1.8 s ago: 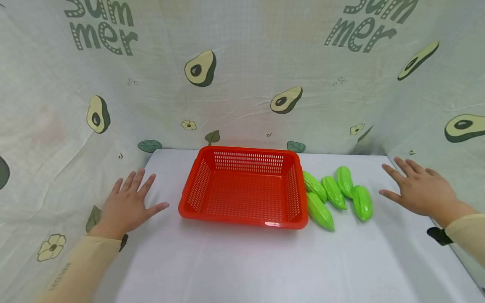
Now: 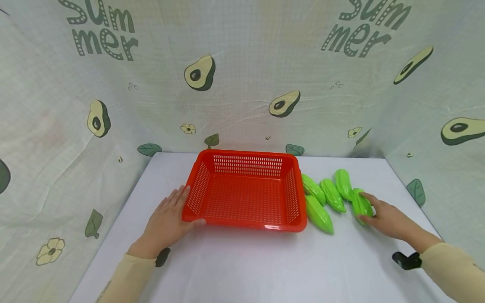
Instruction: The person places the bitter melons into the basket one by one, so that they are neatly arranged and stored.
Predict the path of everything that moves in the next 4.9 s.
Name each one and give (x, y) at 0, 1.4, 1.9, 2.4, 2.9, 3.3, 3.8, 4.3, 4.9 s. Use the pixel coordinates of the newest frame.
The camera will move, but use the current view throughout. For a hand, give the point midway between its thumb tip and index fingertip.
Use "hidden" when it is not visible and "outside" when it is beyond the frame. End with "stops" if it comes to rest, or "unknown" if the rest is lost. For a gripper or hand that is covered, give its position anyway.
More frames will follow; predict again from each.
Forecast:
green bitter melon: (361, 206) (369, 207) (368, 180) (317, 155) (262, 167) (239, 175) (224, 184) (224, 187) (223, 188)
right hand: (365, 208) (370, 202) (370, 175) (315, 151) (258, 162) (234, 174) (219, 181) (220, 185) (218, 187)

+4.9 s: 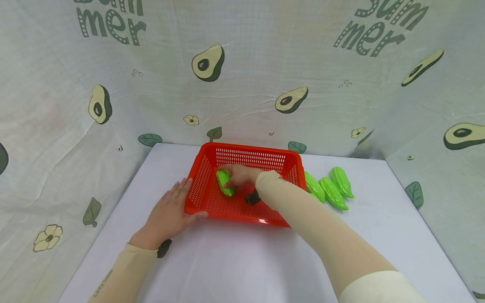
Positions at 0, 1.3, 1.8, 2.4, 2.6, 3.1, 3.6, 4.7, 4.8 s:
green bitter melon: (225, 182) (216, 182) stops
right hand: (220, 180) (214, 179) (217, 175) (267, 150) (296, 153) (344, 164) (347, 179) stops

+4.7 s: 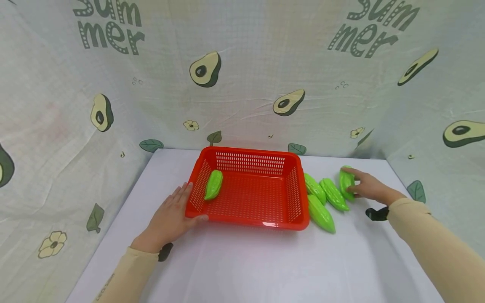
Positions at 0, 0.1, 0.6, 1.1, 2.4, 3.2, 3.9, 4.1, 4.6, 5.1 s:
green bitter melon: (347, 183) (348, 182) (357, 169) (339, 146) (244, 164) (236, 178) (230, 188) (228, 189) (226, 189) (231, 188)
right hand: (348, 181) (350, 180) (359, 168) (340, 143) (242, 164) (232, 177) (227, 186) stops

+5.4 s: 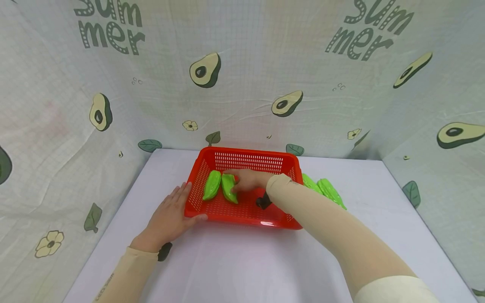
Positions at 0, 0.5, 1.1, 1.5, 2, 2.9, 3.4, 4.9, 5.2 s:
green bitter melon: (330, 192) (330, 192) (330, 192) (330, 192) (330, 192) (332, 195) (332, 195) (337, 186) (340, 173)
right hand: (227, 184) (231, 179) (277, 153) (315, 161) (335, 180) (330, 192) (330, 192) (336, 184) (340, 170)

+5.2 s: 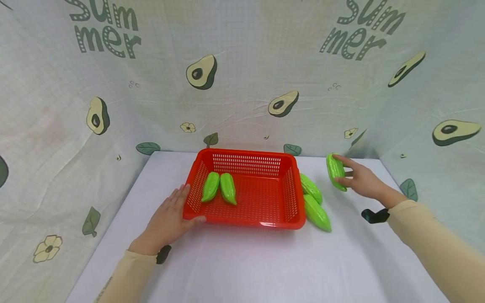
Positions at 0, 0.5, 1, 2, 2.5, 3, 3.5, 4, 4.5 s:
green bitter melon: (336, 172) (312, 155) (263, 164) (241, 185) (240, 190) stops
right hand: (337, 169) (312, 152) (260, 162) (238, 183) (237, 187) (238, 185) (244, 162) (293, 145) (317, 174)

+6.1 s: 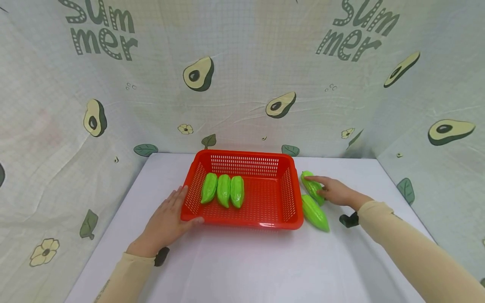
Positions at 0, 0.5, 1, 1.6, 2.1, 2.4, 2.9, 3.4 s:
green bitter melon: (312, 187) (313, 188) (314, 188) (318, 183) (327, 164) (318, 153) (284, 162) (264, 172)
right hand: (313, 187) (313, 187) (313, 187) (319, 182) (329, 161) (321, 150) (284, 159) (263, 170)

